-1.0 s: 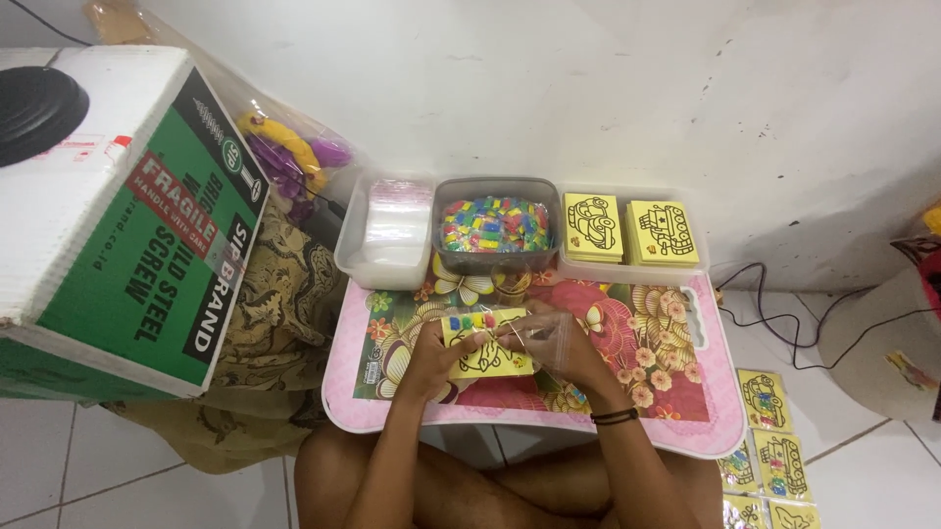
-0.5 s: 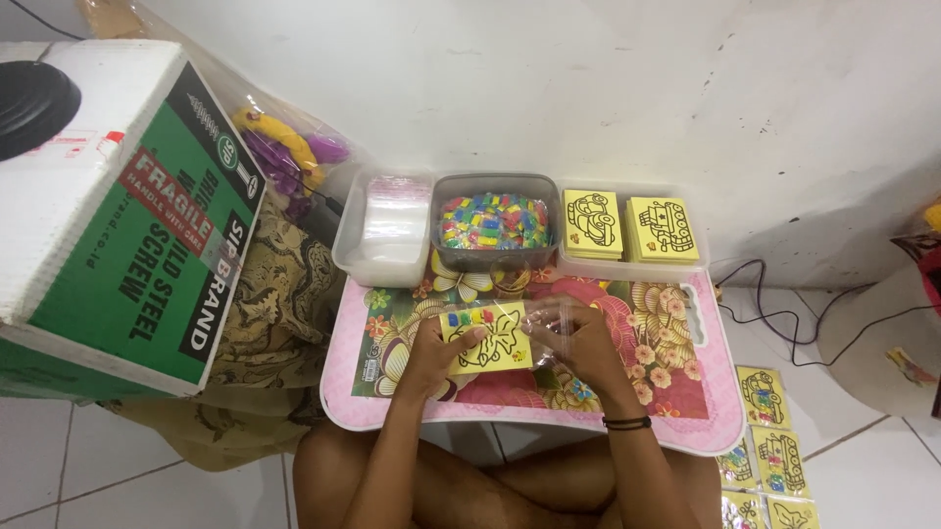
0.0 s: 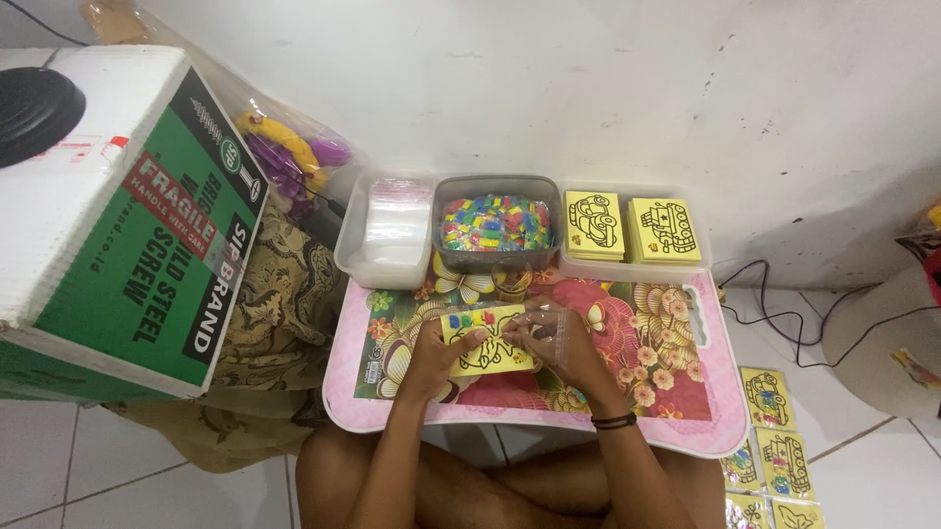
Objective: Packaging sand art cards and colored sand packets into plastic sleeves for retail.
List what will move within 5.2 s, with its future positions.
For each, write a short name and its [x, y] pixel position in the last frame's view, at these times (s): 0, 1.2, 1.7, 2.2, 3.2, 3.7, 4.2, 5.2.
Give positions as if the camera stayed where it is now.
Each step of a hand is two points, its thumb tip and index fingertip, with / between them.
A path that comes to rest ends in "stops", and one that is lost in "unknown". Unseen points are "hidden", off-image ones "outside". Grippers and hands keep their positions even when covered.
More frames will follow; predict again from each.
yellow fish sand art card with sand packets in clear sleeve: [488, 339] [483, 329] [523, 337] [517, 358] [513, 367] [518, 368] [520, 370] [570, 357]
left hand: [484, 335]/[480, 334] [476, 327]/[472, 327] [478, 332]/[496, 326] [487, 338]/[491, 317] [485, 336]/[490, 312] [486, 331]/[487, 331] [487, 340]/[491, 327] [485, 337]/[494, 324]
right hand: [507, 338]/[510, 330] [608, 302]/[560, 296] [542, 333]/[588, 281] [546, 345]/[569, 292] [541, 340]/[537, 327] [542, 337]/[539, 332] [545, 334]/[538, 328] [595, 339]/[609, 313]

